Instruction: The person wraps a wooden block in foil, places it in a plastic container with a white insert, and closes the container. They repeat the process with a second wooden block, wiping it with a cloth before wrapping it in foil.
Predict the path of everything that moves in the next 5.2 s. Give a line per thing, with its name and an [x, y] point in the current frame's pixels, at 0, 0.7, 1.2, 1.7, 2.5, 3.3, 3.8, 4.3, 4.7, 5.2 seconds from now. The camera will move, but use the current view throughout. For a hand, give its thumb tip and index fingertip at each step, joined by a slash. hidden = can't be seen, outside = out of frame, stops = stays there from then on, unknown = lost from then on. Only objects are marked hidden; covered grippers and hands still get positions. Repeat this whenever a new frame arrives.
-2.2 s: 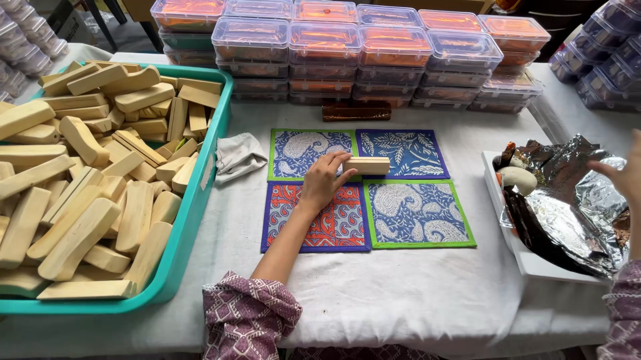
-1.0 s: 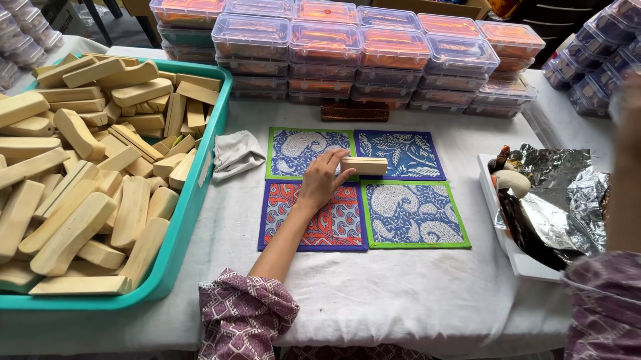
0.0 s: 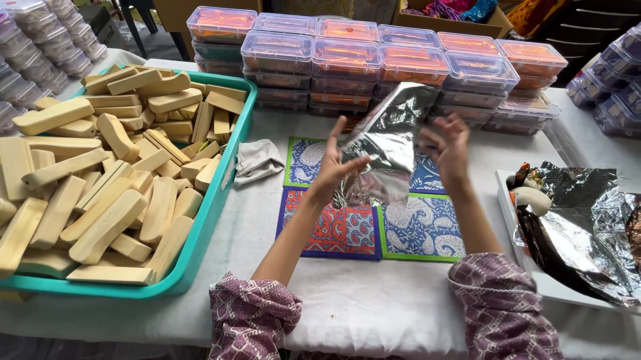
pale wooden block: hidden [407, 165] [392, 173] [390, 193] [387, 193] [386, 201] [385, 201] [383, 202] [390, 201] [390, 198]
silver and copper foil sheet: [383, 145] [355, 166] [374, 175] [371, 171] stops
left hand: [371, 166]/[343, 117] [360, 187]/[337, 160] [372, 185]/[369, 166] [386, 206]/[382, 179] [383, 206]/[373, 181] [359, 208]/[355, 183] [374, 217]/[377, 184] [378, 223]/[375, 190] [385, 225]/[382, 212] [381, 209]/[376, 203]
right hand: [453, 127]/[447, 117] [407, 179]/[414, 157] [403, 184]/[403, 164] [397, 202]/[393, 184] [397, 207]/[393, 177] [398, 216]/[393, 191] [395, 221]/[394, 195] [396, 220]/[392, 194] [395, 219]/[393, 193] [395, 211]/[390, 190]

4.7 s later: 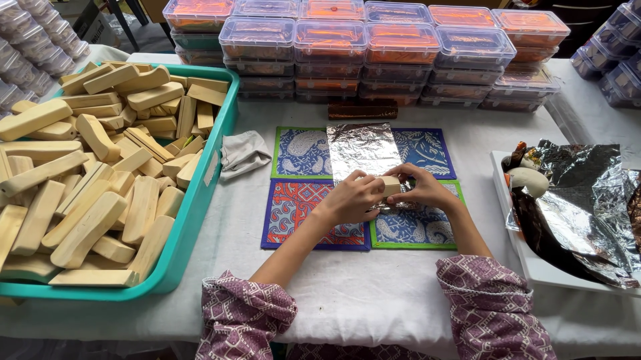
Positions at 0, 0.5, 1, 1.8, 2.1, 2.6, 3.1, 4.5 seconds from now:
silver and copper foil sheet: [365, 156] [365, 154] [369, 155] [364, 159] [365, 157] [366, 160] [370, 162] [367, 173]
left hand: [379, 211]/[375, 198] [374, 195]/[368, 190] [373, 187]/[370, 182] [364, 181]/[360, 179] [372, 183]/[367, 173] [372, 193]/[369, 176] [371, 189]/[366, 176] [373, 203]/[368, 183]
right hand: [390, 205]/[387, 177] [389, 197]/[383, 175] [389, 198]/[384, 177] [386, 190]/[382, 179] [386, 189]/[381, 179] [382, 181]/[382, 167] [381, 194]/[376, 176] [381, 193]/[378, 181]

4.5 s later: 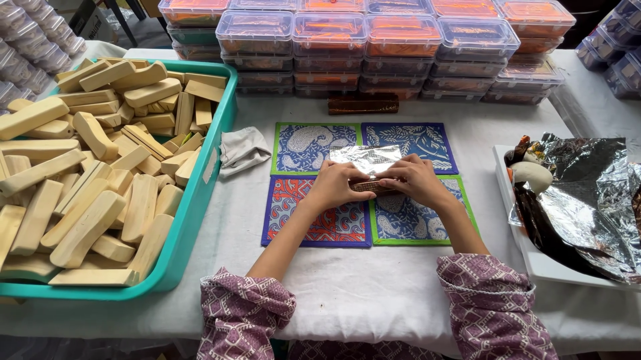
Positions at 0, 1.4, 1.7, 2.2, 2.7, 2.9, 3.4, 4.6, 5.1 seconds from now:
silver and copper foil sheet: [367, 168] [369, 174] [369, 176] [371, 175] [369, 174] [368, 172] [373, 170] [380, 170] [382, 168]
left hand: [373, 198]/[367, 179] [369, 188]/[355, 175] [368, 183]/[356, 167] [366, 183]/[350, 170] [365, 179]/[348, 167] [359, 172]/[347, 165] [367, 186]/[365, 159] [366, 184]/[367, 160] [366, 179]/[377, 162]
right hand: [381, 188]/[377, 176] [379, 178]/[384, 168] [379, 174]/[384, 167] [380, 193]/[382, 170] [380, 176]/[387, 160] [379, 173]/[387, 160] [382, 165]/[384, 154] [386, 173]/[395, 160] [390, 166]/[393, 165]

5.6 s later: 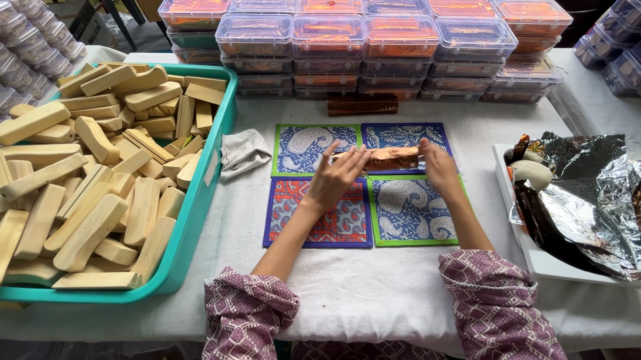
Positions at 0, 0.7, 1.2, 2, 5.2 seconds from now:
silver and copper foil sheet: [383, 159] [376, 140] [375, 155] [364, 122] [365, 106]
left hand: [363, 168]/[369, 155] [360, 161]/[357, 143] [360, 152]/[364, 148] [358, 126]/[347, 113] unknown
right hand: [417, 147]/[417, 159] [424, 167]/[459, 139] [385, 162]/[382, 145] [373, 126]/[376, 116] [357, 142]/[372, 125]

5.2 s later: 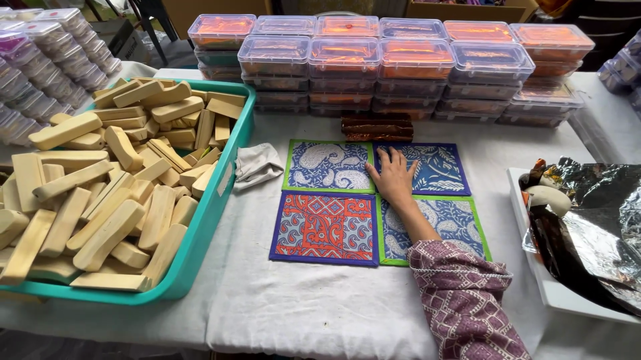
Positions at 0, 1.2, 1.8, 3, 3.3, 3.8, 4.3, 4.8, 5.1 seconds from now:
clear plastic hinged container: hidden [381, 170] [375, 174] [374, 175] [368, 172] [369, 168] [365, 179] [370, 175] [373, 181]
right hand: [366, 165]/[381, 149] [430, 154]/[406, 163] [409, 167]/[415, 146] [392, 180]/[399, 155] [387, 185]/[396, 150] [406, 181]/[403, 151] [404, 200]/[406, 151] [407, 209]/[414, 148] [401, 175]/[399, 160]

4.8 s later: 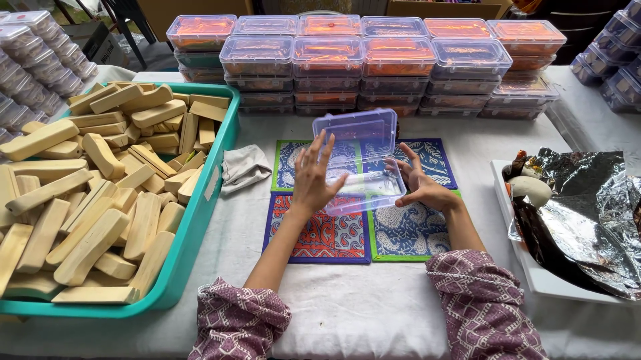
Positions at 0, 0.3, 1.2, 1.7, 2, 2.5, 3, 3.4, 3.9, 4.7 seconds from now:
clear plastic hinged container: [361, 172] [364, 178] [373, 167] [366, 170] [371, 170] [374, 167] [373, 168] [370, 168] [372, 166] [366, 166]
white wiping cloth: [244, 167] [244, 167] [361, 171] [376, 189] [375, 196] [363, 194] [364, 200] [390, 204] [351, 197] [381, 192]
left hand: [345, 171]/[332, 137] [360, 193]/[344, 153] [341, 147]/[348, 147] [345, 176]/[340, 161] [337, 171]/[337, 156] [335, 169]/[337, 153] [334, 170]/[336, 153] [334, 170]/[335, 153] [333, 168]/[335, 153] [330, 169]/[330, 151]
right hand: [399, 205]/[404, 143] [392, 171]/[390, 156] [396, 155]/[395, 136] [385, 186]/[385, 162] [377, 200]/[371, 191] [351, 182]/[338, 178] [365, 202]/[360, 204] [394, 198]/[387, 202] [352, 185]/[342, 184] [391, 181]/[385, 181]

